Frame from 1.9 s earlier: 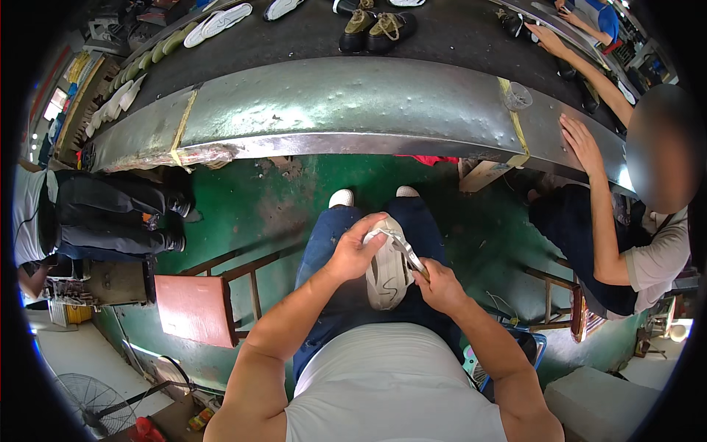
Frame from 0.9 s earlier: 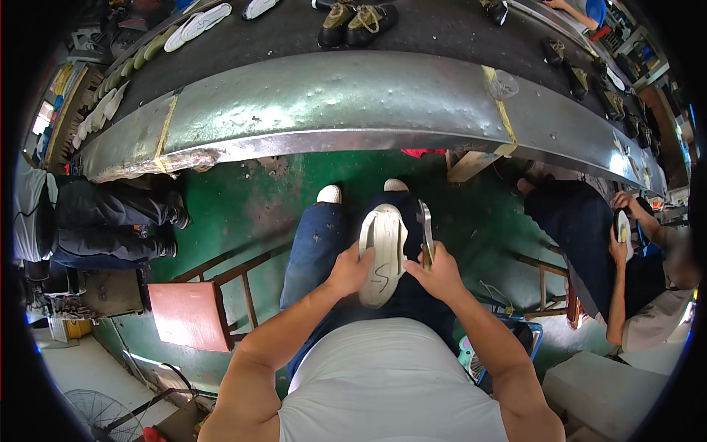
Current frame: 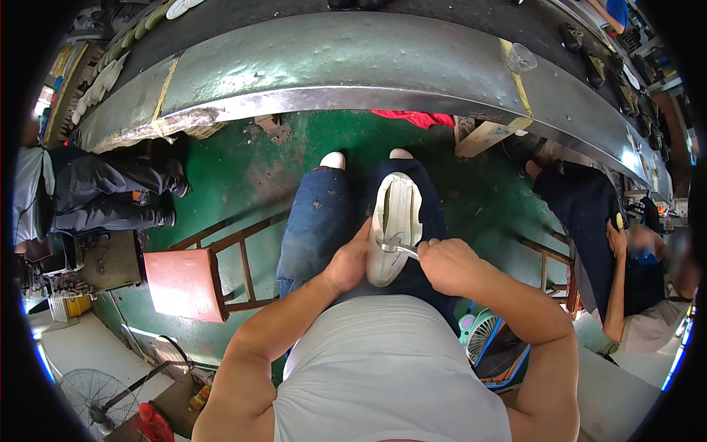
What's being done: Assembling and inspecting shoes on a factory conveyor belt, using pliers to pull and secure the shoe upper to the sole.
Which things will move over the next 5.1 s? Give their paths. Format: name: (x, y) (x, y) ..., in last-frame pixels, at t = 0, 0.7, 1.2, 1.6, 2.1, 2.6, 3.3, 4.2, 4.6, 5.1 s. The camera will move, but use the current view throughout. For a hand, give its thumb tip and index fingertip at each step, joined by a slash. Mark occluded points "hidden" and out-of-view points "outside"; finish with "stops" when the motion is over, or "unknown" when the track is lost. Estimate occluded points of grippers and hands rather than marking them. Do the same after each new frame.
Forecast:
cream shoe with olive tongue: (394, 229) (394, 215) (392, 218) (390, 222) (391, 213) (379, 235) (391, 234) stops
metal lasting pliers: (404, 251) (406, 224) (414, 196) (404, 220) (437, 230) (437, 228) (411, 238) (410, 235) (402, 236) (429, 219)
left hand: (375, 233)/(389, 215) (378, 226)/(372, 202) (387, 228)/(394, 200) (381, 235)/(368, 202) (367, 258)/(374, 196) (397, 191)/(385, 175) (374, 227)/(375, 212) (380, 223)/(371, 199) (378, 227)/(371, 198) (385, 227)/(392, 203)
right hand: (431, 266)/(431, 251) (424, 240)/(426, 228) (415, 211)/(421, 208) (412, 230)/(421, 230) (431, 256)/(432, 248) (436, 252)/(435, 243) (425, 258)/(435, 253) (412, 252)/(406, 254) (397, 249)/(401, 256) (426, 226)/(426, 239)

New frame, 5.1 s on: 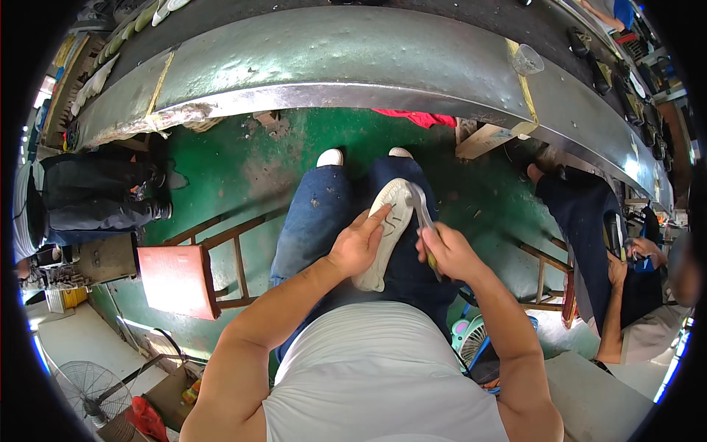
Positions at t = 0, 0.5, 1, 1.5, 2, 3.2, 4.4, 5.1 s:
cream shoe with olive tongue: (386, 234) (385, 233) (387, 230) (322, 163) outside outside stops
metal lasting pliers: (425, 223) (394, 209) (401, 252) (427, 235) (429, 230) (441, 202) (445, 204) (500, 223)
left hand: (380, 229)/(388, 206) (380, 234)/(361, 202) (377, 264)/(361, 219) (288, 195)/(302, 153) outside (218, 95)/(232, 91) (286, 186)/(285, 191) (261, 220)/(251, 213)
right hand: (422, 231)/(422, 244) (400, 228)/(409, 232) (401, 263)/(409, 255) (428, 246)/(423, 254) (432, 238)/(423, 249) (446, 206)/(436, 222) (438, 222)/(452, 215) (489, 243)/(498, 236)

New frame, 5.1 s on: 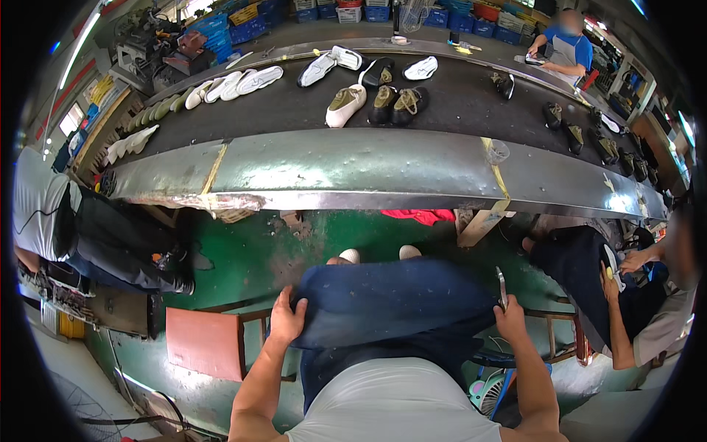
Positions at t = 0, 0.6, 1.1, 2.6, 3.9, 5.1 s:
metal lasting pliers: (503, 290) (456, 352) (451, 357) (420, 181) (400, 194) (436, 284)
white-soled shoe: (260, 80) (260, 80) (260, 80) (260, 80) (277, 82) (352, 297)
left hand: (303, 297)/(293, 292) (347, 371)/(347, 365) (340, 373)/(340, 372) (300, 185)/(302, 185) (276, 91)/(275, 100) (385, 279)/(386, 264)
right hand: (495, 308)/(503, 301) (447, 373)/(454, 360) (446, 371)/(449, 362) (432, 194)/(433, 166) (415, 202)/(415, 176) (425, 306)/(429, 294)

